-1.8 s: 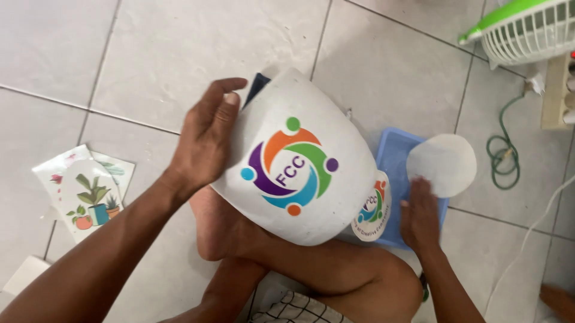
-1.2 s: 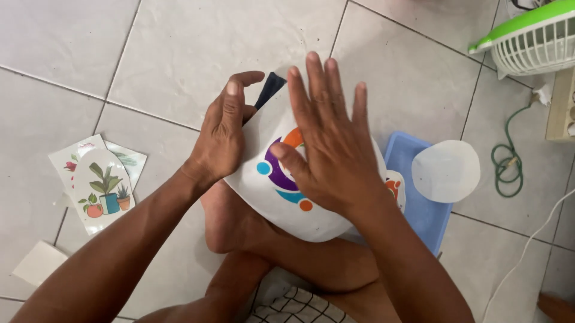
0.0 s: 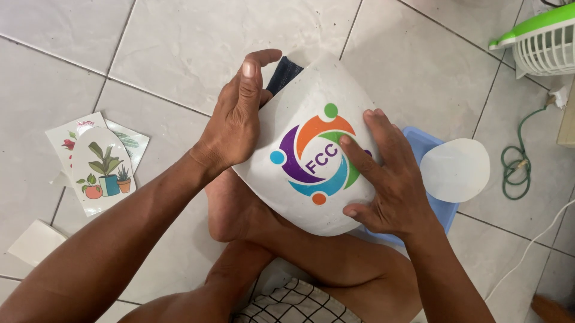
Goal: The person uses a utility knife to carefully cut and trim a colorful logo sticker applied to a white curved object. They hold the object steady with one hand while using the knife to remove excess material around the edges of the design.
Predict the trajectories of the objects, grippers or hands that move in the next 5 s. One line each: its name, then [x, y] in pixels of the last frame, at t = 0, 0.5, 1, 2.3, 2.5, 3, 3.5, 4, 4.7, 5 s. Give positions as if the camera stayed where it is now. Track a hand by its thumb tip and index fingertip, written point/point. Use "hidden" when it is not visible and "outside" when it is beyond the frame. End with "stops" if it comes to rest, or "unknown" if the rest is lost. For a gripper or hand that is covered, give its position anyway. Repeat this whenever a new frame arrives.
white curved pot with logo: [313, 147] [313, 147] [312, 147] [313, 146] [313, 147] [316, 146] [319, 148] [326, 147] [330, 144] [330, 143]
left hand: [249, 63]/[285, 62] [253, 62]/[289, 67] [254, 62]/[287, 66] [255, 64]/[288, 66] [256, 65]/[287, 67] [260, 67]/[285, 65] [267, 67]/[287, 66] [258, 57]/[270, 68] [263, 98]/[270, 72] [263, 99]/[266, 74]
right hand: [348, 211]/[345, 142] [348, 212]/[356, 141] [342, 211]/[350, 147] [339, 212]/[357, 148] [340, 210]/[365, 150] [357, 219]/[381, 160] [398, 212]/[410, 172] [366, 202]/[411, 172] [433, 174]/[435, 160] [371, 146]/[368, 139]

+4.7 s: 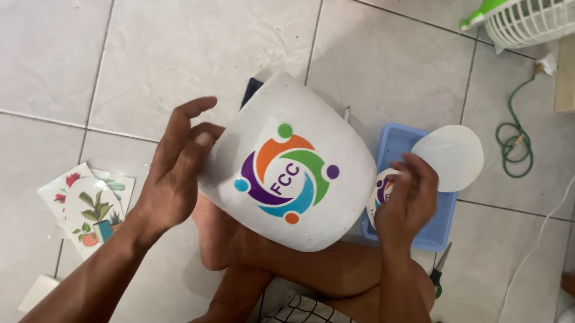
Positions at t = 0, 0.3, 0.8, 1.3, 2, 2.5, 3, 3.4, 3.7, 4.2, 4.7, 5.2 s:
metal utility knife: [347, 116] [347, 116] [375, 135] [367, 236] [332, 224] [332, 225] [331, 223] [329, 225] [330, 229] [329, 238] stops
left hand: [205, 134]/[216, 104] [209, 133]/[215, 106] [294, 187]/[236, 81] [301, 186]/[235, 82] [303, 173]/[230, 84] [302, 173]/[232, 85] [304, 171]/[235, 85] [303, 171]/[244, 84] [304, 170]/[245, 84] [305, 171]/[248, 84] [304, 171]/[240, 84] [309, 170]/[242, 86]
right hand: [408, 173]/[408, 157] [354, 148]/[350, 142] [374, 149]/[376, 137] [380, 242]/[402, 241] [354, 227]/[365, 220] [357, 226]/[366, 221] [356, 224]/[366, 219] [359, 220]/[365, 217] [358, 225]/[367, 220] [355, 231]/[363, 228] [358, 232]/[368, 227] [354, 232]/[362, 227]

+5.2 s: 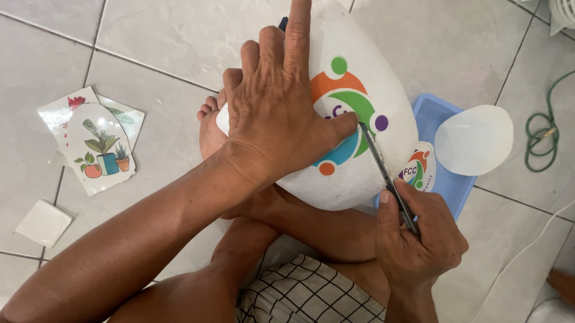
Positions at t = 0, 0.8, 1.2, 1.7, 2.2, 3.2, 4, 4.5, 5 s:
metal utility knife: [389, 181] [380, 186] [375, 189] [365, 192] [358, 196] [345, 204] [380, 212] [338, 215] [334, 213]
left hand: [352, 117]/outside [358, 121]/[310, 7] [356, 120]/[308, 4] [352, 120]/[309, 11] [354, 117]/[307, 8] [352, 119]/[309, 21] stops
right hand: [390, 190]/[401, 185] [381, 196]/[389, 193] [375, 200]/[384, 197] [362, 204]/[369, 206] [350, 208]/[359, 209] [335, 217]/[346, 219] [386, 222]/[381, 212] [349, 212]/[334, 196] [344, 204]/[330, 195]

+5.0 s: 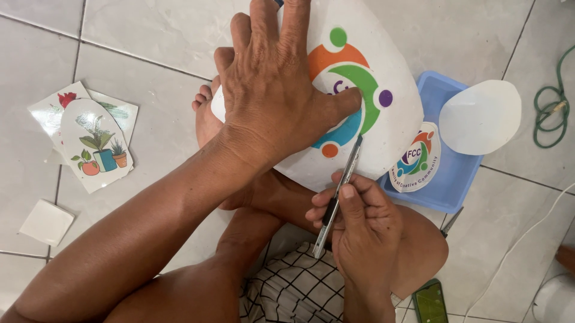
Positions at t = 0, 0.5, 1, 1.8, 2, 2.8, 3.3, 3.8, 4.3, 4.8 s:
metal utility knife: [339, 196] [339, 193] [339, 193] [336, 192] [333, 192] [320, 194] [314, 196] [331, 214] [356, 215] [369, 204]
blue and purple FCC logo sticker piece: [349, 121] [349, 121] [349, 121] [349, 121] [349, 121] [349, 121] [349, 121] [346, 117] [341, 112] [336, 107]
left hand: [355, 95]/outside [353, 96]/outside [353, 94]/outside [354, 95]/outside [354, 96]/outside [353, 96]/outside [351, 96]/[307, 3] [353, 97]/outside [355, 88]/outside [352, 84]/outside
right hand: [349, 186]/[334, 178] [347, 183]/[333, 176] [347, 182]/[333, 175] [343, 182]/[332, 176] [341, 183]/[329, 177] [327, 187]/[319, 184] [322, 191]/[313, 185] [338, 213]/[329, 200] [364, 215]/[354, 199] [377, 203]/[367, 189]

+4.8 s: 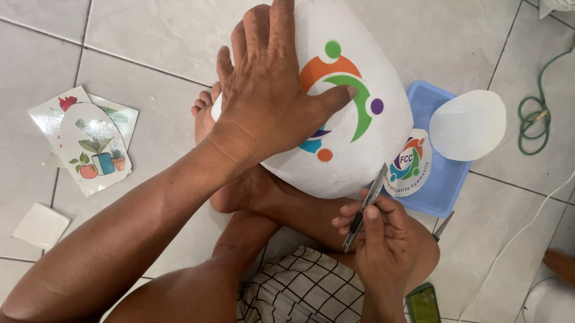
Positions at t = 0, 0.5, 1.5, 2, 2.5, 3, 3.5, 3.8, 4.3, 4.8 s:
metal utility knife: [365, 208] [388, 196] [368, 110] [379, 117] [416, 164] [432, 151] [420, 127] [418, 123] [424, 111] [451, 120]
blue and purple FCC logo sticker piece: [333, 115] [328, 110] [331, 114] [335, 112] [344, 132] [347, 125] [348, 111] [352, 113] [358, 113] [358, 111]
left hand: [349, 95]/outside [348, 77]/outside [265, 75]/[257, 45] [286, 105]/[275, 64] [350, 140]/[329, 114] [333, 137]/[326, 124] [325, 106]/[336, 102] [360, 115]/[346, 108] [356, 104]/[347, 119] [359, 108]/[349, 128]
right hand: [372, 207]/[363, 193] [393, 192]/[390, 183] [370, 100]/[340, 98] [359, 96]/[351, 103] [366, 127]/[361, 127] [375, 122]/[373, 125] [370, 104]/[368, 107] [368, 100]/[364, 103] [375, 97]/[374, 92] [394, 106]/[387, 121]

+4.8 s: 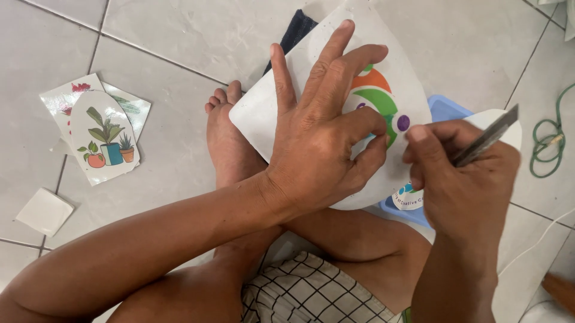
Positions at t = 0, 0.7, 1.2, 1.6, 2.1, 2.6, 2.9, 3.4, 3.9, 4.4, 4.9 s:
metal utility knife: [476, 146] [460, 136] [456, 126] [453, 127] [455, 137] [457, 138] [461, 145] [378, 186] [363, 183] [364, 178] [364, 176]
blue and purple FCC logo sticker piece: [376, 126] [377, 123] [382, 138] [380, 134] [382, 139] [382, 137] [380, 135] [383, 132] stops
left hand: [383, 126]/[370, 145] [374, 172]/[403, 149] [367, 185]/[398, 158] [361, 142]/[369, 126] [349, 130]/[362, 123] [353, 131]/[367, 109] [351, 131]/[364, 106] [347, 116]/[360, 93] [344, 123]/[369, 106] [349, 124]/[368, 116] [348, 122]/[362, 116]
right hand: [416, 125]/[408, 140] [413, 121]/[394, 146] [399, 124]/[393, 143] [406, 118]/[397, 140] [402, 143]/[396, 142] [401, 139]/[399, 142] [457, 158]/[476, 130] [371, 188]/[393, 167] [367, 180]/[366, 171] [366, 171]/[370, 168] [364, 168]/[368, 170]

